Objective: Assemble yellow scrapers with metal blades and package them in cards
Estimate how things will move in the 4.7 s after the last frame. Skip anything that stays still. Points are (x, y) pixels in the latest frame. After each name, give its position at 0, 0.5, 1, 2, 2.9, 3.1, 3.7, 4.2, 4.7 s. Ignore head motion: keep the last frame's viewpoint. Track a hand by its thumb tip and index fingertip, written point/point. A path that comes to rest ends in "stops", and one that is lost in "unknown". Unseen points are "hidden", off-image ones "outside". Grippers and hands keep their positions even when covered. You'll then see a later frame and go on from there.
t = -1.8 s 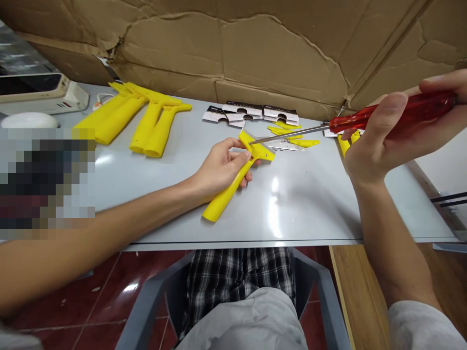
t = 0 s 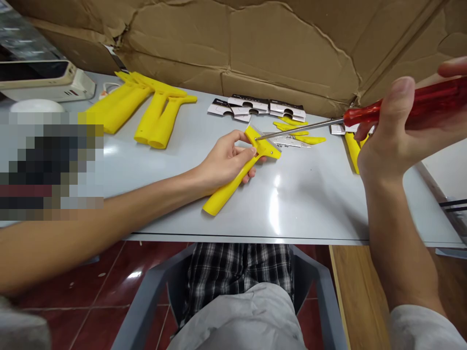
right hand: (396, 90)/(430, 64) (383, 90)/(437, 58) (361, 100)/(437, 54) (392, 80)/(438, 72) (421, 108)/(442, 70) (413, 107)/(447, 58) (377, 96)/(441, 57) (405, 99)/(435, 56) (390, 95)/(437, 57)

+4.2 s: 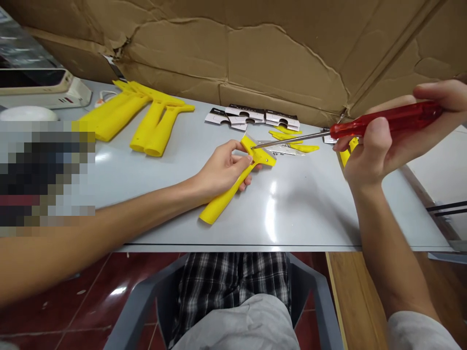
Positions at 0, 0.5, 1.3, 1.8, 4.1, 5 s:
right hand: (386, 116)/(408, 81) (372, 112)/(410, 82) (375, 106)/(408, 86) (377, 124)/(419, 76) (399, 103)/(402, 105) (375, 113)/(423, 72)

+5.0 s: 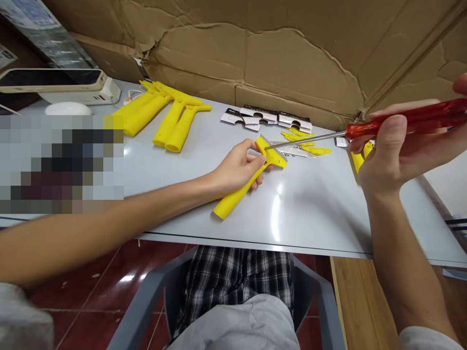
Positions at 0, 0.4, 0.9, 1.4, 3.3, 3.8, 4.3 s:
right hand: (397, 117)/(453, 77) (407, 133)/outside (401, 126)/outside unknown

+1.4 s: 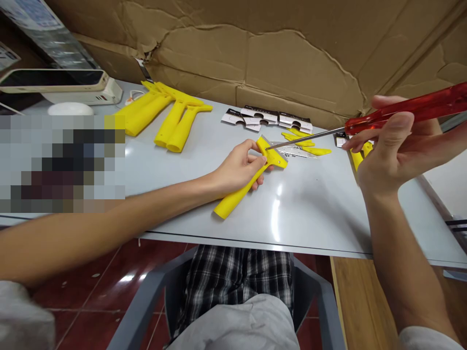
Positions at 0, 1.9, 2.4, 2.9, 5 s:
red-handled screwdriver: hidden (370, 138) (369, 136) (368, 128) hidden

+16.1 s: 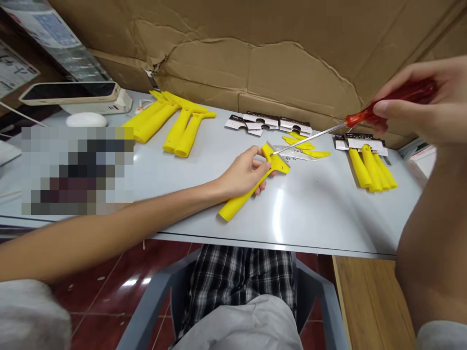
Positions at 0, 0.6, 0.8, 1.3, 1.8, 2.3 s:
yellow scraper with metal blade: (255, 185) (254, 186) (253, 185) (253, 187) (252, 188) (260, 174)
red-handled screwdriver: (362, 115) (318, 139) (313, 142) (303, 148) (303, 147) (305, 152)
left hand: (269, 164)/(267, 160) (273, 165)/(270, 161) (274, 168)/(271, 161) (274, 169)/(273, 164) (276, 162)/(274, 164) (264, 140)/(264, 144)
right hand: (361, 113)/(369, 113) (326, 138)/(336, 136) (319, 146)/(331, 143) (312, 157)/(317, 153) (312, 155)/(315, 153) (284, 150)/(288, 169)

